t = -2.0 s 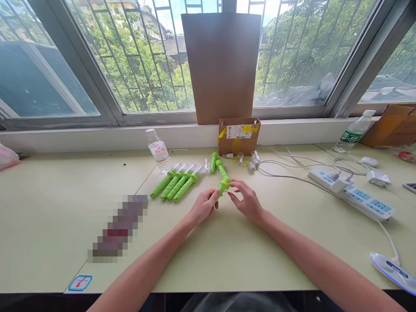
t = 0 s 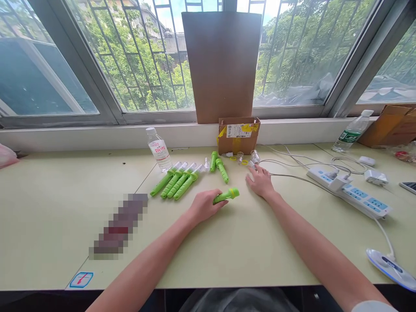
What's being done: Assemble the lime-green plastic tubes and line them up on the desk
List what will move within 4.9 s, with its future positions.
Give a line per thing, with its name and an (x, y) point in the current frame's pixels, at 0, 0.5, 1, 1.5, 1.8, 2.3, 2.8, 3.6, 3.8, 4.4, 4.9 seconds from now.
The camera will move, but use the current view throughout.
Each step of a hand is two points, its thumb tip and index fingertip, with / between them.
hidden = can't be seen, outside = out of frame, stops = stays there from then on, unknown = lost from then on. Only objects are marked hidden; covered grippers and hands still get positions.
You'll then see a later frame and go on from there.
lime-green plastic tube: (227, 196) (227, 196) (225, 195) (219, 192) (219, 194) (221, 196) (219, 196) (218, 193) (218, 192) (219, 196) (208, 205)
small white plastic insert: (252, 164) (251, 173) (242, 183) (236, 185) (236, 185) (234, 190) (234, 192) (232, 190) (233, 190) (233, 194) (225, 200)
left hand: (227, 201)/(222, 200) (226, 201)/(222, 201) (224, 200)/(220, 201) (219, 197)/(215, 197) (219, 199)/(214, 201) (218, 200)/(215, 202) (220, 201)/(218, 196) (215, 197)/(217, 192) (215, 196)/(216, 191) (215, 200)/(217, 193) (226, 205)/(222, 197)
right hand: (248, 177)/(249, 170) (252, 177)/(251, 177) (240, 183)/(240, 179) (240, 181)/(244, 181) (241, 180)/(244, 181) (233, 188)/(231, 188) (228, 196)/(226, 192) (229, 196)/(227, 190) (230, 196)/(227, 190) (228, 197)/(226, 194) (227, 194)/(220, 184)

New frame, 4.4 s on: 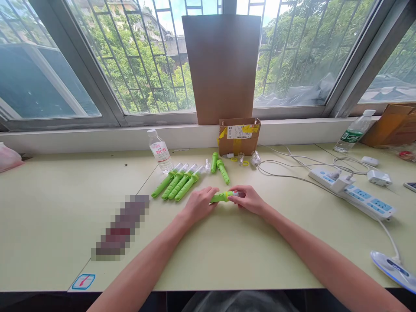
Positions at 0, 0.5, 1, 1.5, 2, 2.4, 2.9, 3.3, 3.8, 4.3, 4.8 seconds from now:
lime-green plastic tube: (220, 198) (209, 206) (205, 200) (201, 193) (202, 189) (201, 185) (202, 185) (202, 184) (214, 194) (208, 201) (209, 204)
small white plastic insert: (234, 195) (226, 202) (209, 189) (190, 175) (199, 171) (202, 172) (204, 172) (204, 172) (224, 187) (227, 198) (228, 204)
clear plastic cap: (208, 165) (208, 165) (208, 165) (208, 165) (208, 165) (208, 165) (209, 170) (217, 193) (237, 181) (232, 198) (232, 206)
left hand: (216, 201)/(218, 194) (227, 206)/(223, 198) unknown
right hand: (229, 198)/(227, 195) (228, 196)/(221, 185) (227, 191)/(224, 183) (219, 191)/(215, 185) (210, 186)/(206, 180) (205, 187)/(203, 172) (205, 185)/(202, 173) (223, 202)/(223, 205) (244, 187)/(240, 178) (240, 199)/(228, 192) (229, 210)/(225, 200)

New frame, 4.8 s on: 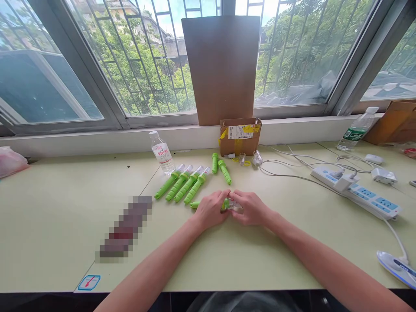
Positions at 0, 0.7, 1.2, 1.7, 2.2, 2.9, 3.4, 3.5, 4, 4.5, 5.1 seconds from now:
lime-green plastic tube: (212, 205) (217, 207) (223, 198) (224, 200) (224, 197) (223, 198) (223, 198) (223, 198) (225, 200) (226, 196) (226, 196)
clear plastic cap: (235, 206) (237, 208) (237, 200) (238, 202) (238, 199) stops
left hand: (226, 210)/(230, 194) (226, 212)/(234, 193) (223, 204)/(227, 196) (222, 203)/(227, 199) (223, 201)/(226, 194) (219, 201)/(224, 197) (219, 199)/(222, 197) (219, 199)/(223, 196) (219, 200)/(223, 199) (221, 200)/(226, 195) (223, 200)/(227, 194)
right hand: (232, 211)/(228, 200) (228, 213)/(226, 202) (232, 203)/(231, 196) (230, 207)/(230, 198) (232, 203)/(233, 198) (232, 203)/(234, 200) (231, 205)/(234, 200) (232, 204)/(234, 199) (231, 206)/(235, 202) (233, 202)/(235, 197) (232, 202)/(232, 194)

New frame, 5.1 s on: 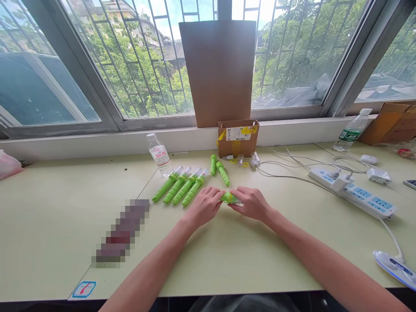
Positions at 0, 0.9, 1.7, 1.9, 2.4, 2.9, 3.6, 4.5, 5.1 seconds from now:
lime-green plastic tube: (224, 198) (225, 199) (220, 203) (221, 204) (225, 204) (219, 207) stops
left hand: (221, 201)/(225, 195) (222, 202)/(224, 198) (223, 209)/(225, 204) (223, 209)/(222, 207) (224, 207)/(223, 206) (225, 213)/(217, 214) (224, 213)/(222, 210) (227, 211)/(224, 212) (223, 215)/(220, 214)
right hand: (230, 203)/(230, 195) (229, 205)/(233, 199) (228, 208)/(228, 199) (228, 210)/(230, 203) (229, 210)/(235, 208) (231, 207)/(229, 205) (228, 213)/(232, 204) (230, 210)/(229, 203) (228, 216)/(232, 209)

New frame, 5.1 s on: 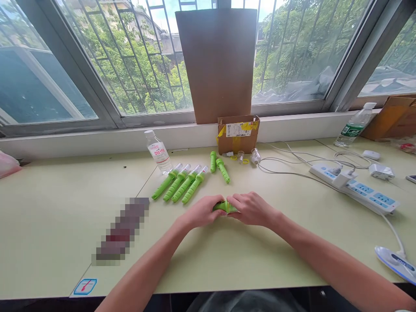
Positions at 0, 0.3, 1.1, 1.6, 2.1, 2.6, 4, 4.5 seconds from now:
left hand: (223, 212)/(220, 211) (222, 205)/(223, 207) (226, 210)/(223, 209) (227, 213)/(225, 211) (218, 213)/(211, 216) (213, 203)/(214, 204) (228, 213)/(213, 213) (217, 207)/(215, 208)
right hand: (228, 213)/(232, 206) (229, 210)/(236, 209) (229, 206)/(224, 200) (229, 214)/(227, 201) (228, 213)/(227, 199) (230, 209)/(231, 202) (231, 200)/(236, 203) (234, 196)/(239, 204)

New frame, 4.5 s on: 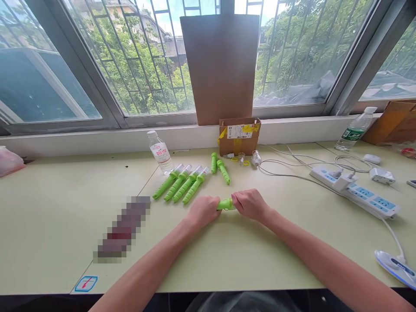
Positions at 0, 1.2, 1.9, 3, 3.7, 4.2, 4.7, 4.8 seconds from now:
lime-green plastic tube: (223, 205) (226, 199) (227, 197) (194, 186) stops
left hand: (217, 208)/(215, 210) (216, 202)/(216, 202) (222, 198)/(219, 197) (201, 187)/(200, 185) (216, 192)/(218, 186) (221, 195)/(219, 183) (221, 195)/(221, 179) (222, 194)/(223, 180)
right hand: (234, 197)/(239, 205) (245, 200)/(240, 199) (246, 200)/(242, 199) (241, 190)/(239, 179) (239, 190)/(237, 186) (237, 193)/(230, 182) (232, 190)/(227, 191) (233, 188)/(229, 192)

